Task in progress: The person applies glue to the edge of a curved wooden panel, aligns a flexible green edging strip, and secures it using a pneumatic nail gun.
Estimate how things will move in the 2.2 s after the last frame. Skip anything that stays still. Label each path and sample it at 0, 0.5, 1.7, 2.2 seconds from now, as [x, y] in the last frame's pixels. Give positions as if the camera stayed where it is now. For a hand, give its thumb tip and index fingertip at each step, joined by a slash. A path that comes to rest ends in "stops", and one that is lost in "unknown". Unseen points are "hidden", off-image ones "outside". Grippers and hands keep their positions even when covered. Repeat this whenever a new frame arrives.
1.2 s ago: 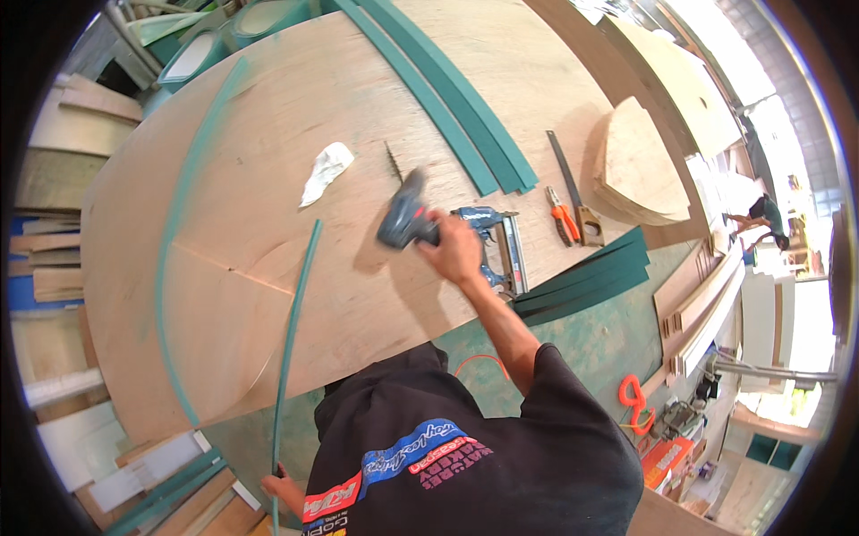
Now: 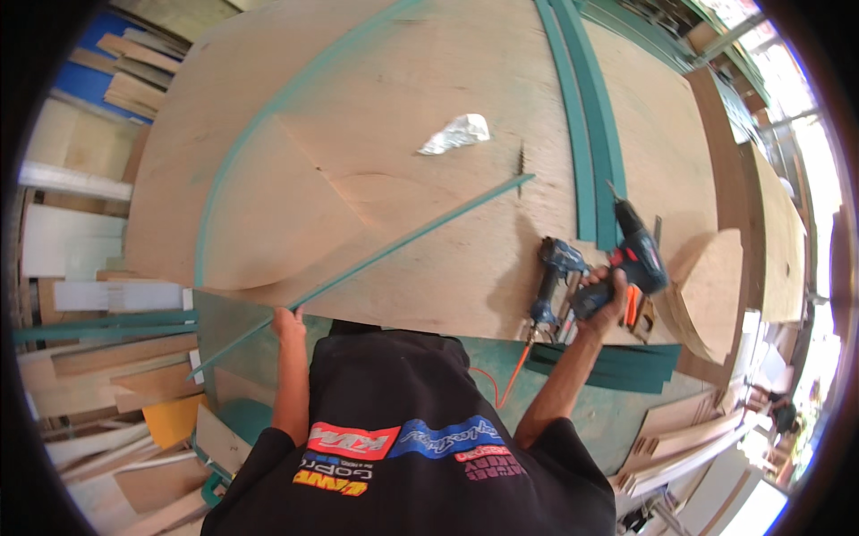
dark blue cordless drill: [635, 260] [547, 310] [334, 297] [326, 250]
long green edging strip: [346, 273] [315, 265] [271, 251] [272, 246]
left hand: [277, 301]/[284, 302] [277, 270]/[279, 268] [292, 262]/[304, 275] [299, 268]/[307, 275]
right hand: [620, 274]/[608, 265] [528, 337]/[519, 323] [349, 306]/[339, 290] [340, 260]/[332, 245]

